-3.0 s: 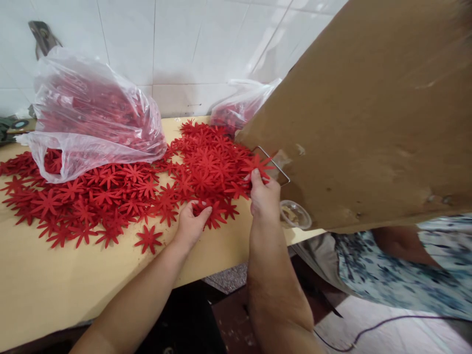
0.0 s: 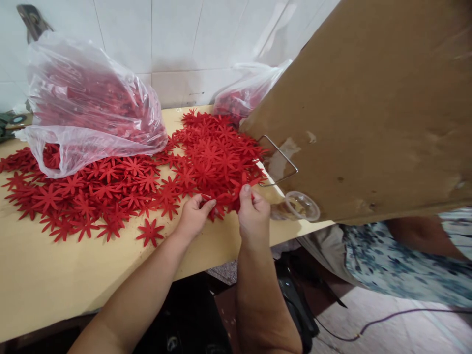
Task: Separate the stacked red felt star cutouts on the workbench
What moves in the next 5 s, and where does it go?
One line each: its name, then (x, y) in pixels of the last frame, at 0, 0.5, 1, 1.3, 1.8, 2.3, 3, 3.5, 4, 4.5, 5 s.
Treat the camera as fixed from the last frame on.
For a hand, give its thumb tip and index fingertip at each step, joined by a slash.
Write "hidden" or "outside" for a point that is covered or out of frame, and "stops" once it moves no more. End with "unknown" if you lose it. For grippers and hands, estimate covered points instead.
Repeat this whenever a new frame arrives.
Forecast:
small stack of red felt stars: (206, 202) (214, 201) (209, 203) (210, 205) (217, 204) (216, 205) (205, 201) (208, 202) hidden hidden hidden
thick stack of red felt stars: (150, 232) (150, 232) (150, 232) (150, 232) (150, 232) (150, 232) (150, 232) (150, 232) (152, 222) (154, 213) (146, 223)
red felt star cutout: hidden hidden (244, 189) (247, 188) (244, 193) (253, 186) (244, 190) (277, 167) hidden hidden hidden
left hand: (220, 200)/(214, 205) (216, 195)/(211, 206) (218, 203)/(219, 199) (219, 205)/(218, 211) (225, 207)/(225, 200) (223, 208)/(221, 196) (209, 197)/(213, 191) (214, 199)/(218, 192) (181, 210)/(185, 195) (156, 223)/(157, 209) (147, 238)/(150, 222)
right hand: (243, 187)/(233, 197) (221, 197)/(220, 195) (245, 189)/(242, 186) (244, 190)/(242, 190) (235, 193)/(237, 189) (239, 187)/(239, 185) (234, 179)/(233, 185) (267, 155)/(241, 167) (216, 178)/(219, 164) (206, 188)/(203, 183) (186, 196)/(186, 188)

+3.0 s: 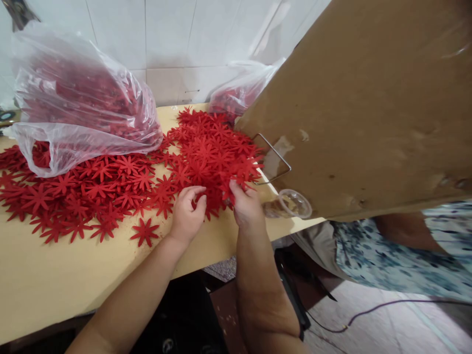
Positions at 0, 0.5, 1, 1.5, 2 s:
thick stack of red felt stars: (145, 232) (145, 232) (147, 222) (148, 213) (140, 223)
red felt star cutout: (237, 189) (270, 166) hidden hidden hidden
left hand: (203, 196)/(207, 190) (208, 198)/(213, 190) (176, 209)/(179, 194) (150, 222)/(152, 208) (141, 238)/(145, 222)
right hand: (228, 178)/(227, 183) (260, 153)/(236, 166) (210, 177)/(214, 162) (200, 187)/(198, 181) (181, 195)/(181, 187)

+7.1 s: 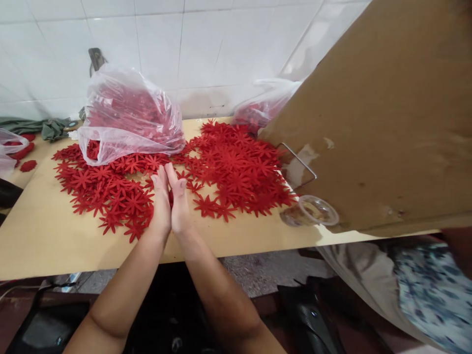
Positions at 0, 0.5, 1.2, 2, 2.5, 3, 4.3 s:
thick stack of red felt stars: (170, 198) (175, 208) (182, 223) hidden hidden (170, 200) (183, 196)
left hand: (155, 176)/(167, 161) (154, 176)/(170, 163) (187, 199)/(188, 196) (197, 196)/(212, 197) (163, 189)/(181, 175) (155, 183)/(171, 176) (184, 199)/(185, 195)

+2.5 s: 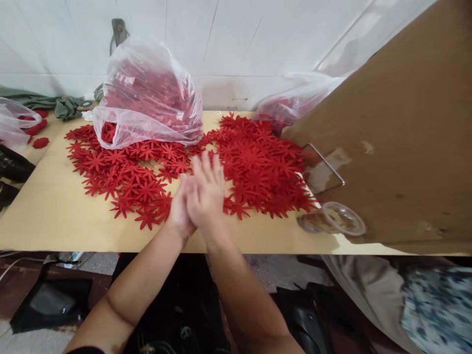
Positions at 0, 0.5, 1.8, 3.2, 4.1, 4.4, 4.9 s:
thick stack of red felt stars: hidden (187, 189) (199, 186) (193, 190) (189, 193) stops
left hand: (183, 175)/(202, 163) (171, 170)/(189, 164) (201, 189)/(202, 185) (199, 194)/(190, 187) (198, 194)/(191, 187) (200, 195)/(192, 188) (198, 199)/(190, 193)
right hand: (187, 180)/(191, 157) (184, 188)/(181, 180) (203, 181)/(201, 186) (205, 182)/(202, 188) (252, 169)/(257, 173) (255, 168)/(255, 182) (242, 172)/(243, 177)

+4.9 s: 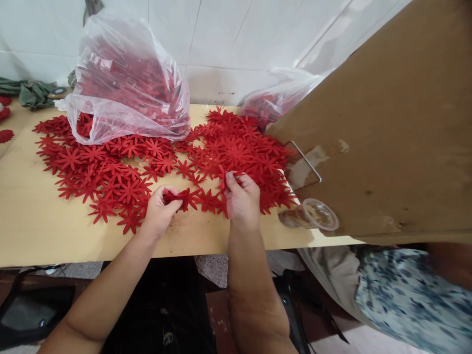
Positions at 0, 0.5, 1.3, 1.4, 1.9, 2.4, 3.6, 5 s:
thick stack of red felt stars: (176, 198) (168, 205) (176, 197) (177, 196) (170, 198) (169, 197) (176, 199) (172, 199)
left hand: (184, 201)/(176, 195) (174, 193)/(176, 198) (186, 195)/(179, 196) (188, 196)/(181, 193) (179, 194)/(176, 196) (180, 192)/(173, 192) (189, 197)/(181, 201) (188, 196)/(184, 193)
right hand: (229, 172)/(229, 176) (209, 175)/(211, 178) (187, 187)/(188, 195) (187, 187)/(187, 198) (211, 175)/(207, 185) unknown

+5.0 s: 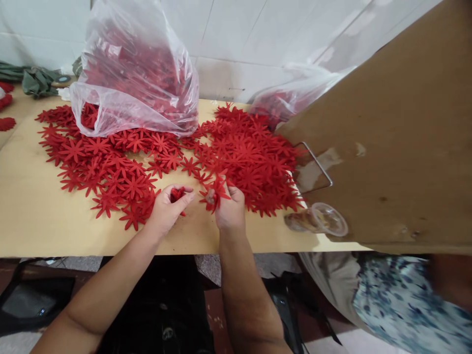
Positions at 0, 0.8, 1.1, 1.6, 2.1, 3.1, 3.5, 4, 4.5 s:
red felt star cutout: hidden hidden hidden hidden hidden (182, 237) (180, 237) (175, 240) (179, 252)
left hand: (195, 194)/(190, 191) (199, 197)/(194, 193) (201, 200)/(195, 194) (195, 198)/(191, 197) (194, 195)/(190, 194) (186, 193)/(188, 189) stops
right hand: (219, 178)/(212, 191) (235, 170)/(236, 173) (200, 184)/(200, 187) (213, 180)/(219, 182) (212, 187)/(214, 188) (248, 171)/(260, 158) (179, 258)/(180, 232) (183, 245)/(176, 236) (185, 251)/(176, 248)

